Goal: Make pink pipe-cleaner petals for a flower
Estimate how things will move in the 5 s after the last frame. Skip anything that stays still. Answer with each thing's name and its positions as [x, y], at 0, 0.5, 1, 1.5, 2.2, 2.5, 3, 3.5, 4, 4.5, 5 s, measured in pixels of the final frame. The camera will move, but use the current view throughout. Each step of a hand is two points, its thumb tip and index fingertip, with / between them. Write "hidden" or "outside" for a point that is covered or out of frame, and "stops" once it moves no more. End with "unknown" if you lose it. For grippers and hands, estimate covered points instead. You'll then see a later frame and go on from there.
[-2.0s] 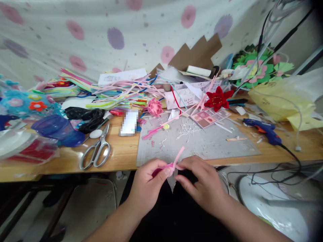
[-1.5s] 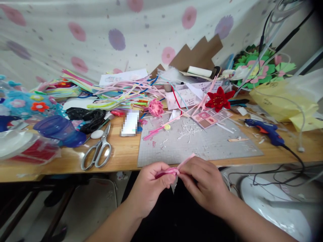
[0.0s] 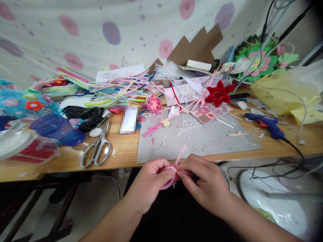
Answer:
pink pipe-cleaner petal: [169, 177] [169, 183] [169, 176] [168, 176] [176, 182] [174, 182] [171, 180] [174, 181] [179, 188] [178, 188] [165, 167]
left hand: [177, 169]/[173, 179] [179, 170]/[178, 182] [179, 176]/[176, 181] [174, 168]/[175, 181] [180, 179]/[176, 200] [178, 173]/[174, 190] [177, 172]/[176, 190] [180, 179]/[176, 192] [183, 186]/[179, 204] [181, 186]/[183, 204] [165, 162]/[169, 174]
right hand: [182, 171]/[176, 173] [180, 174]/[180, 179] [181, 177]/[172, 174] [180, 178]/[177, 185] [184, 170]/[183, 175] [194, 174]/[185, 171] [183, 177]/[182, 178] [182, 179]/[174, 177] [185, 182]/[186, 190] [181, 178]/[180, 177] [177, 174]/[170, 175]

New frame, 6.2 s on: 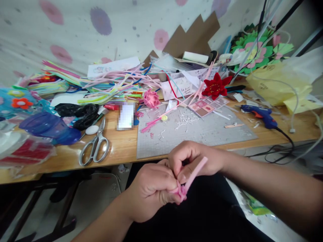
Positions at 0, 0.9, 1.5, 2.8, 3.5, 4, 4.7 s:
pink pipe-cleaner petal: [179, 191] [178, 182] [165, 168] [159, 134] [159, 143] [160, 147] [166, 147]
left hand: [186, 199]/[182, 210] [176, 178]/[174, 187] [166, 162]/[171, 175] [167, 139]/[165, 145] [163, 135]/[164, 145] [165, 140]/[167, 146] [169, 146]/[172, 151]
right hand: [174, 187]/[183, 185] [175, 180]/[178, 181] [177, 163]/[168, 170] [167, 147]/[171, 153] [164, 153]/[166, 150] [167, 142]/[165, 143] [172, 141]/[165, 144]

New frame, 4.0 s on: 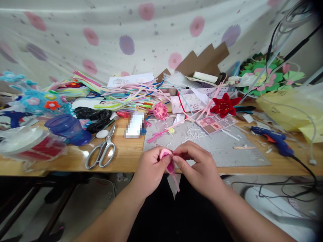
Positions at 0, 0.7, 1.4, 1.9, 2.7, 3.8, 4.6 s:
pink pipe-cleaner petal: [168, 161] [173, 162] [173, 161] [178, 163] [180, 170] stops
left hand: [173, 154]/[174, 161] [177, 161]/[179, 167] [179, 169]/[180, 171] [178, 171]/[180, 181] [184, 183]/[186, 193] [178, 174]/[180, 185] [176, 174]/[181, 182]
right hand: [175, 158]/[173, 157] [179, 156]/[172, 159] [177, 156]/[173, 158] [175, 160]/[174, 159] [174, 157]/[178, 169] [178, 154]/[181, 172] [187, 154]/[189, 172]

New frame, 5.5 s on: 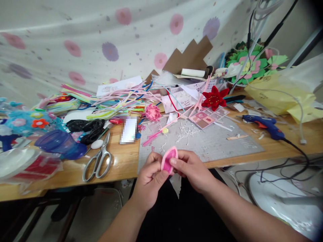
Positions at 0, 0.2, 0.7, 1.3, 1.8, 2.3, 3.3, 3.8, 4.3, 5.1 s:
pink pipe-cleaner petal: [169, 161] [170, 162] [164, 173] [162, 168] [157, 166] [159, 165] [158, 172] [157, 178] [156, 170] [161, 170]
left hand: [167, 169]/[175, 174] [170, 171]/[174, 178] [166, 160]/[167, 166] [162, 155]/[161, 164] [155, 153]/[156, 164] [158, 156]/[158, 164] [164, 165]/[164, 173] [167, 172]/[163, 179] [155, 161]/[156, 168] [169, 164]/[166, 171]
right hand: [168, 160]/[173, 170] [171, 160]/[176, 167] [169, 167]/[175, 177] [161, 168]/[170, 178] [157, 178]/[158, 182] [160, 176]/[159, 181] [162, 185]/[162, 187] [162, 193]/[165, 194] [159, 184]/[164, 189] [164, 187]/[168, 192]

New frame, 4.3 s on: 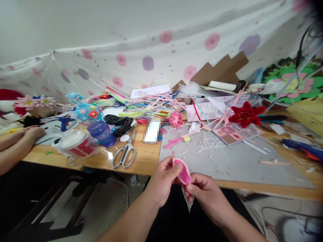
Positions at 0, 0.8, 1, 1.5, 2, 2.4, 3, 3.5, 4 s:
pink pipe-cleaner petal: [182, 171] [186, 173] [184, 170] [186, 173] [182, 167] [186, 181] [189, 193] [191, 189] [191, 187]
left hand: [183, 162]/[182, 170] [196, 169]/[191, 176] [193, 165]/[187, 172] [196, 169]/[190, 173] [188, 161]/[184, 170] [192, 187]/[191, 186] [199, 204]/[195, 208] [200, 201]/[196, 200] [198, 195]/[195, 193]
right hand: [184, 186]/[186, 192] [189, 190]/[191, 196] [195, 184]/[186, 185] [191, 182]/[190, 186] [193, 184]/[191, 180] [199, 185]/[197, 188] [194, 195]/[198, 199] [202, 198]/[199, 195] [196, 192]/[201, 196]

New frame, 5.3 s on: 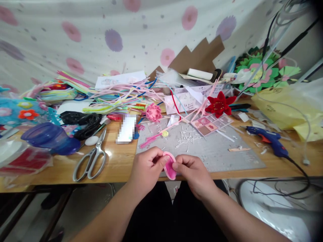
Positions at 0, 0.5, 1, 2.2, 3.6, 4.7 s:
pink pipe-cleaner petal: [170, 166] [165, 147] [162, 142] [188, 139] [172, 157] [167, 154]
left hand: [167, 155]/[167, 161] [163, 139]/[162, 144] [167, 138]/[165, 148] [189, 144]/[188, 144] [170, 166]/[172, 172] [168, 164]/[170, 168]
right hand: [172, 163]/[176, 173] [165, 154]/[163, 157] [162, 149]/[163, 158] [189, 148]/[189, 150] [175, 149]/[169, 153] [170, 151]/[174, 159]

